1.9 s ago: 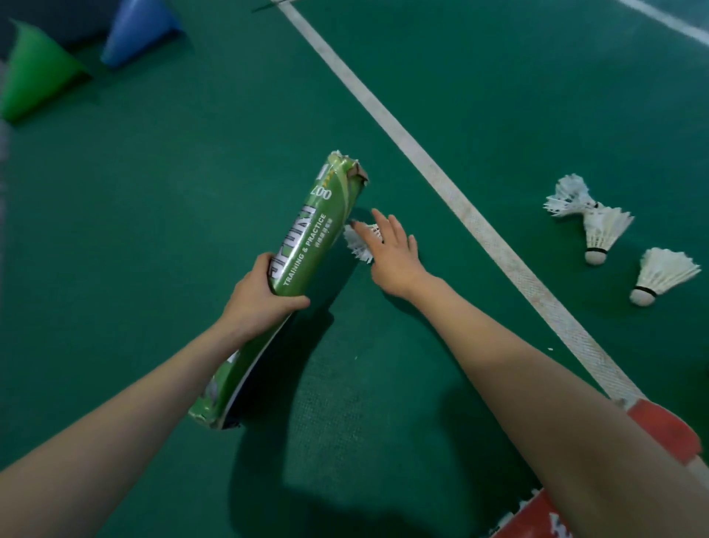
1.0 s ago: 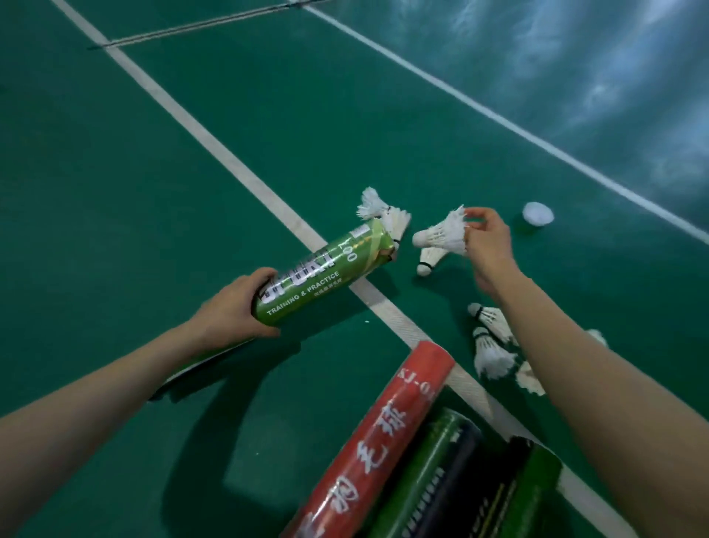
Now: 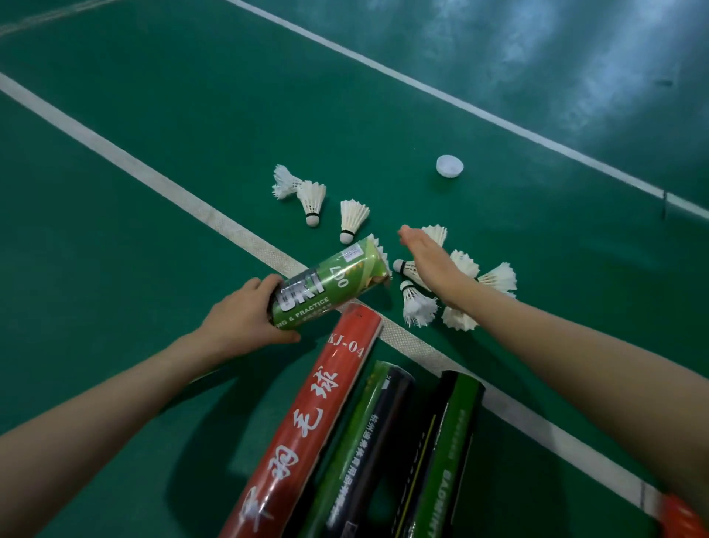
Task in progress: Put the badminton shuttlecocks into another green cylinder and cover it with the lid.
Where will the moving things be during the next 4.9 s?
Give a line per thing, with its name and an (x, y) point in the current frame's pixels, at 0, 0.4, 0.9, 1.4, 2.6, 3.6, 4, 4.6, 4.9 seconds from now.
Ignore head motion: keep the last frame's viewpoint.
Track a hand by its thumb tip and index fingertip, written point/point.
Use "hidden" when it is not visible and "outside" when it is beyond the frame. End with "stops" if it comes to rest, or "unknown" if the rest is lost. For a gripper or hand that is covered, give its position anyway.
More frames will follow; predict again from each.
light green shuttlecock tube: (282, 314) (285, 311) (279, 299) (252, 289) (227, 317) (264, 315) (260, 320) (282, 291) (289, 253)
white feather shuttlecock: (411, 271) (412, 270) (417, 247) (384, 221) hidden hidden hidden hidden hidden
white feather shuttlecock: (418, 305) (418, 305) (418, 305) (418, 305) (401, 230) hidden hidden hidden hidden
white feather shuttlecock: (463, 265) (463, 265) (463, 265) (463, 265) (463, 265) (463, 265) (444, 278) (334, 198) (387, 88)
left hand: (306, 335)/(290, 280) (310, 326)/(292, 281) (309, 316)/(291, 271) (288, 309)/(284, 260) (283, 321)/(275, 272) (320, 327)/(316, 271) (319, 332)/(313, 276) (310, 305)/(292, 252) (325, 273)/(313, 202)
right hand: (397, 230)/(395, 231) (419, 271)/(429, 250) (413, 261)/(427, 244) (369, 182)/(358, 187) (388, 207)/(390, 223) (401, 221)/(405, 225) (457, 274)/(467, 254) (382, 188)/(381, 183) (410, 149)/(404, 153)

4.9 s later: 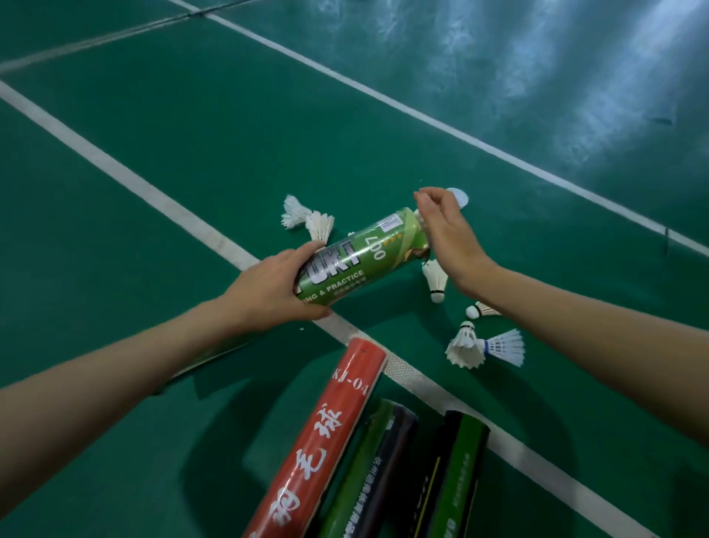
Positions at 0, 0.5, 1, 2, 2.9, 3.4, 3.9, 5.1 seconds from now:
light green shuttlecock tube: (299, 292) (356, 290) (347, 291) (347, 287) (365, 296) (380, 302) (329, 298) (231, 248)
white shuttlecock with blue band: (504, 347) (504, 347) (530, 311) hidden hidden hidden hidden hidden
white feather shuttlecock: (484, 310) (484, 310) (484, 310) (484, 310) (516, 267) (508, 267) hidden hidden
white feather shuttlecock: (466, 346) (466, 346) (466, 346) (466, 346) (466, 346) (466, 346) (466, 346) (404, 204)
left hand: (335, 313)/(324, 241) (404, 315)/(406, 271) (383, 316)/(396, 269) (394, 309)/(411, 256) (383, 319)/(379, 273) (394, 325)/(411, 267) (386, 313)/(409, 264) (287, 250)/(315, 191)
right hand: (420, 195)/(414, 197) (513, 282)/(520, 278) (538, 308)/(536, 309) (512, 270)/(486, 257) (525, 255)/(531, 250) (521, 253)/(498, 230) (470, 312)/(492, 298) (387, 159)/(376, 179)

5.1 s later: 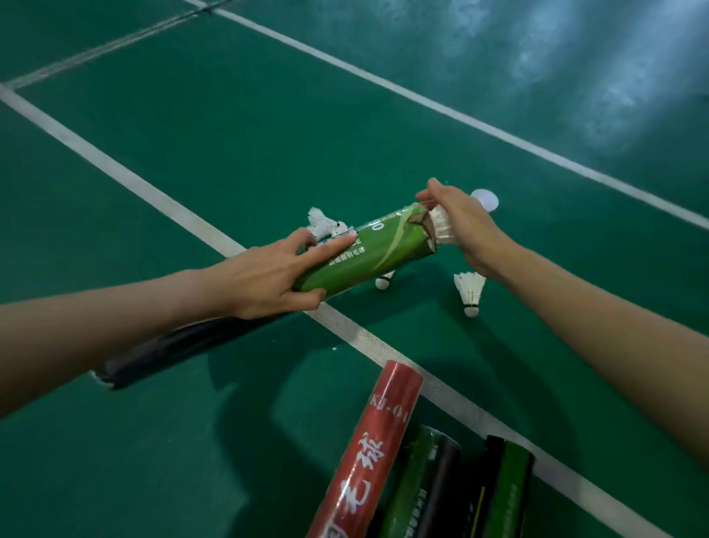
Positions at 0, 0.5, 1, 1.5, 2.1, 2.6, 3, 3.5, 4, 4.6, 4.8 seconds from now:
light green shuttlecock tube: (271, 292) (279, 239) (329, 285) (317, 284) (296, 281) (259, 286) (249, 296) (272, 297) (290, 291) (331, 282) (329, 299)
white feather shuttlecock: (441, 225) (431, 150) hidden hidden hidden hidden hidden hidden hidden hidden hidden
white feather shuttlecock: (470, 293) (470, 293) (470, 293) (465, 248) (424, 203) hidden hidden hidden hidden hidden hidden
white feather shuttlecock: (383, 280) (383, 280) (383, 280) (383, 280) (383, 280) (383, 280) (386, 261) (399, 270) (459, 203) (450, 187) (448, 172)
left hand: (328, 291)/(354, 226) (321, 259)/(324, 181) (382, 287)/(378, 228) (351, 293)/(350, 235) (338, 287)/(335, 226) (312, 283)/(305, 221) (303, 288)/(300, 226) (328, 302)/(314, 258) (347, 296)/(334, 252) (367, 288)/(364, 243) (371, 288)/(364, 239)
right hand: (425, 182)/(412, 202) (406, 115)/(391, 151) (453, 211)/(446, 221) (467, 244)/(469, 248) (427, 200)/(411, 188) (403, 194)/(378, 199) (380, 275)/(395, 240) (410, 269)/(412, 270) (479, 196)/(478, 196) (455, 170)/(426, 176) (460, 151)/(419, 165)

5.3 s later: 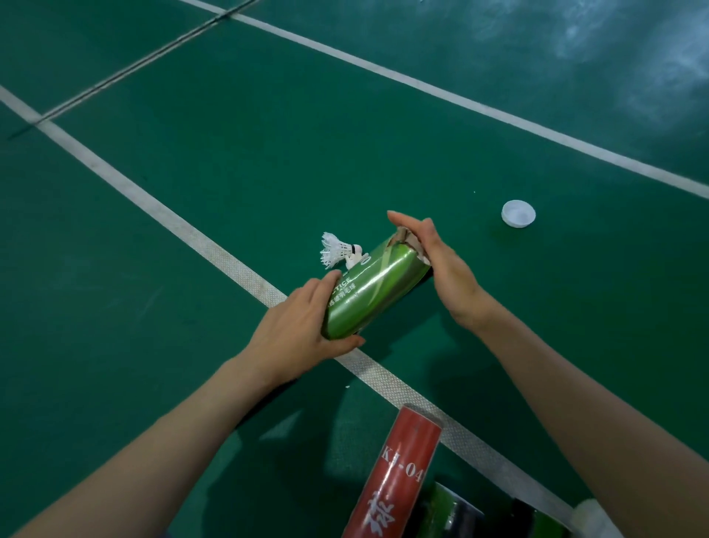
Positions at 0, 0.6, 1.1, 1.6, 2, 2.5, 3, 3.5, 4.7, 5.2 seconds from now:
light green shuttlecock tube: (321, 333) (229, 337) (270, 338) (314, 333) (318, 329) (281, 332) (236, 328) (278, 328) (380, 335) (383, 326)
white feather shuttlecock: (354, 261) (358, 256) (386, 283) (456, 247) (434, 242) hidden hidden hidden hidden hidden
frayed white feather shuttlecock: (337, 250) (337, 250) (337, 250) (337, 250) (337, 250) (337, 250) (329, 252) (407, 243) (465, 248) (463, 262)
left hand: (368, 334)/(342, 262) (285, 313)/(238, 260) (320, 320)/(281, 267) (370, 341)/(352, 271) (369, 337)/(348, 264) (337, 322)/(310, 262) (284, 304)/(240, 263) (321, 315)/(286, 270) (430, 332)/(399, 271) (437, 318)/(407, 276)
right hand: (425, 217)/(385, 216) (348, 287)/(346, 249) (381, 266)/(390, 267) (469, 220)/(468, 231) (447, 204)/(432, 195) (398, 204)/(371, 213) (355, 272)/(322, 249) (408, 243)/(418, 246) (499, 225)/(480, 227) (509, 239)/(516, 214)

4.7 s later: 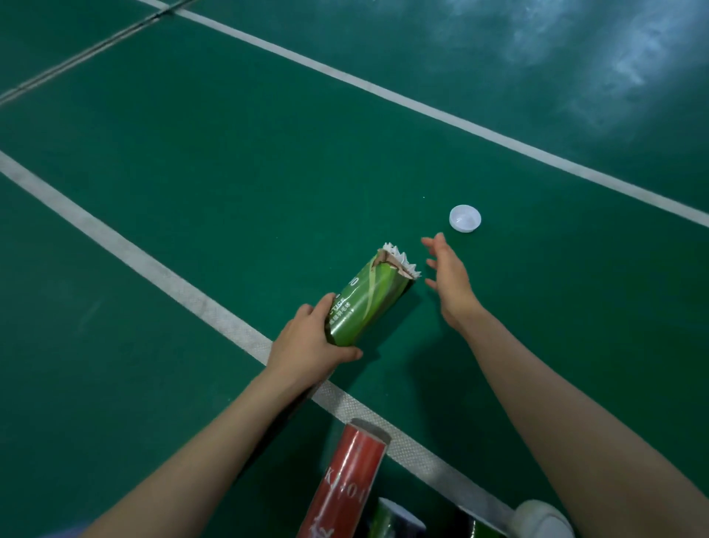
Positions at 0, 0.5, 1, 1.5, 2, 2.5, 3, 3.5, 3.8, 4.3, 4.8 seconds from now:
light green shuttlecock tube: (316, 355) (327, 341) (325, 340) (297, 355) (222, 407) (64, 533) (66, 522) outside outside outside (49, 526)
white plastic lid: (464, 219) (464, 219) (455, 234) (421, 277) (336, 328) (208, 434) (167, 409) (115, 477) (75, 486) (125, 495) outside
frayed white feather shuttlecock: (400, 262) (411, 268) (407, 265) (378, 254) (230, 298) outside outside outside hidden outside outside
left hand: (365, 350)/(336, 286) (382, 330)/(353, 287) (376, 324)/(349, 285) (346, 337)/(327, 291) (269, 414)/(263, 339) (42, 438)/(148, 366) (25, 409)/(84, 342) outside/(4, 490) outside/(2, 397) outside/(11, 372) (78, 498)/(50, 358)
right hand: (434, 237)/(419, 238) (453, 245)/(460, 220) (457, 241)/(458, 237) (403, 258)/(405, 244) (272, 337)/(275, 320) (76, 476)/(93, 419) (4, 493)/(41, 378) outside outside outside/(6, 500) outside

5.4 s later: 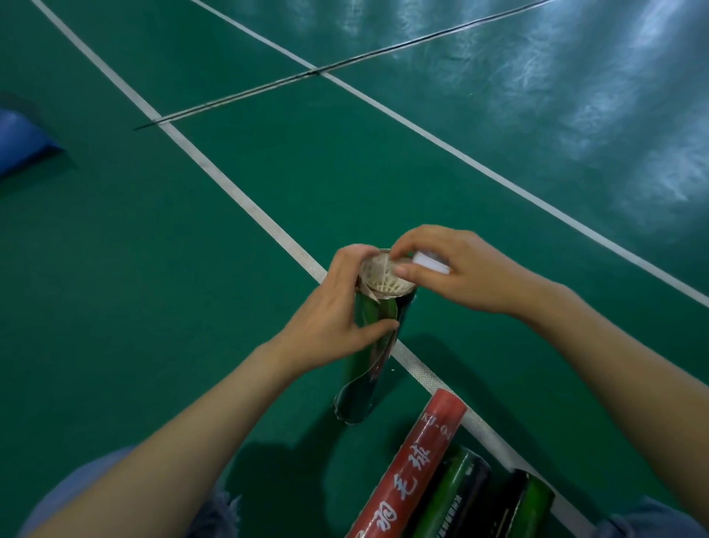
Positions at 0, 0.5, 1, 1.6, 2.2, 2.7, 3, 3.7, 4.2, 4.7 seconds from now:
light green shuttlecock tube: (371, 344) (374, 352) (368, 357) (369, 355) (358, 358) (366, 359) (370, 354) (396, 342) (365, 315) (331, 392)
white plastic lid: (431, 264) (458, 280) hidden hidden (360, 287) (381, 295) (375, 289) (393, 272) (367, 232) (421, 323)
frayed white feather shuttlecock: (387, 275) (389, 289) (380, 296) (386, 293) hidden hidden hidden hidden hidden hidden
left hand: (399, 322)/(379, 252) (382, 291)/(370, 264) (353, 304)/(367, 284) (374, 272)/(388, 277) (335, 256)/(376, 282) (378, 272)/(396, 284) (376, 268)/(395, 280) (412, 341)/(408, 284) (401, 306)/(375, 266) (389, 387)/(369, 346)
right hand: (391, 265)/(387, 256) (409, 282)/(418, 283) (396, 286)/(404, 280) (379, 202)/(383, 205) (326, 296)/(331, 236) (349, 334)/(352, 243) (339, 325)/(348, 234) (369, 288)/(367, 235) (338, 233)/(352, 204) (400, 332)/(413, 326)

